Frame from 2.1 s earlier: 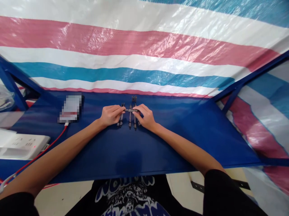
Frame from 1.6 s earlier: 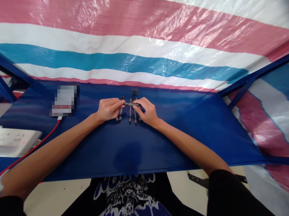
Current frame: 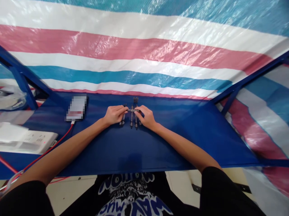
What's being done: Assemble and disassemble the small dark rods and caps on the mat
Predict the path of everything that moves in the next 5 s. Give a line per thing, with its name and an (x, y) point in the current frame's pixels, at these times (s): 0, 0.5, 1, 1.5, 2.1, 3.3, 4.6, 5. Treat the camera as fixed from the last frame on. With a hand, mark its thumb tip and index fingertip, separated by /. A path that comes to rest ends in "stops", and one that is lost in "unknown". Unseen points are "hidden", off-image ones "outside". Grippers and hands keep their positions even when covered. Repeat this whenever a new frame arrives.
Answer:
gray pen with dark clip: (129, 110) (130, 111) (129, 110) (131, 112) (130, 112) (130, 114) stops
left hand: (127, 112)/(128, 110) (128, 112)/(129, 109) (129, 112)/(128, 110) (133, 113)/(127, 119) (129, 112)/(125, 116) (127, 115)/(124, 117) (130, 116)/(125, 118) (128, 116)/(126, 116)
right hand: (135, 112)/(134, 111) (135, 112)/(134, 111) (135, 111)/(134, 110) (136, 113)/(135, 110) (134, 113)/(134, 115) (131, 117)/(136, 122) (134, 112)/(143, 121) (134, 114)/(137, 123)

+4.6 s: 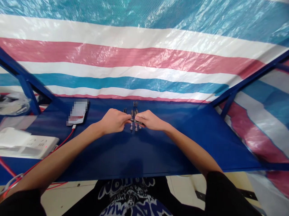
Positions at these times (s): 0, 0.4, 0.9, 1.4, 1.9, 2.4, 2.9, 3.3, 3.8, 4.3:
right hand: (134, 117)/(142, 125) (133, 118)/(136, 126) (132, 120)/(136, 128) (135, 111)/(135, 119) (131, 120)/(132, 117) (133, 120)/(132, 118) (134, 118)/(133, 117) (134, 118)/(134, 116) (134, 119)/(134, 120) (133, 118)/(136, 122)

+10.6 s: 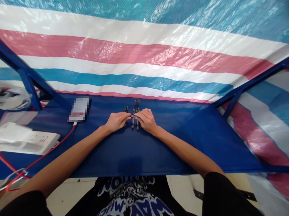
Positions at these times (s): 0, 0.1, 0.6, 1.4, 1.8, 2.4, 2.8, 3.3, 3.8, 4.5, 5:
left hand: (130, 117)/(130, 115) (130, 117)/(131, 115) (129, 116)/(130, 114) (130, 117)/(132, 114) (130, 117)/(132, 114) (130, 117)/(132, 114) (131, 116)/(131, 113) (130, 114)/(131, 112) (130, 113)/(131, 111) (133, 112)/(131, 115) (134, 113)/(125, 118)

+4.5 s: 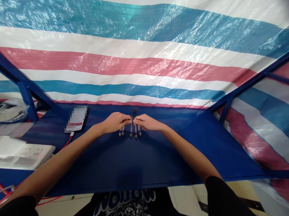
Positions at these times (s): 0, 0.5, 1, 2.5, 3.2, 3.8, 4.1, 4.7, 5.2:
left hand: (131, 121)/(129, 124) (132, 121)/(123, 127) (131, 123)/(124, 128) (130, 122)/(121, 125) (129, 124)/(126, 126) (130, 126)/(125, 128) (130, 126)/(125, 127) (128, 125)/(127, 124) (128, 119)/(124, 122)
right hand: (133, 120)/(137, 126) (132, 123)/(134, 124) (131, 124)/(138, 129) (131, 124)/(134, 123) (132, 125)/(139, 130) (133, 126)/(140, 132) (133, 124)/(143, 131) (133, 124)/(138, 130) (131, 121)/(131, 120)

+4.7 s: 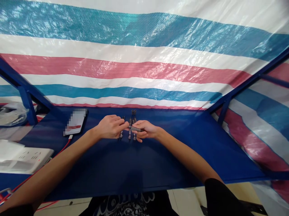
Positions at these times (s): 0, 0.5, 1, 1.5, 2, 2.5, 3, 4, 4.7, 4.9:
gray pen with dark clip: (129, 127) (127, 121) (128, 126) (127, 130) (127, 124) (128, 128) (129, 122) (128, 124) stops
left hand: (126, 127)/(125, 126) (127, 121)/(122, 125) (127, 127)/(120, 129) (125, 128)/(122, 128) (126, 124)/(120, 126) (126, 127)/(122, 127) (129, 124)/(126, 128) (126, 124)/(123, 126) stops
right hand: (131, 126)/(136, 133) (129, 124)/(130, 123) (129, 127)/(137, 131) (128, 127)/(136, 135) (128, 129)/(132, 129) (129, 128)/(134, 135) (134, 125)/(131, 125) (130, 123)/(131, 131) (128, 127)/(134, 133) (130, 123)/(134, 133)

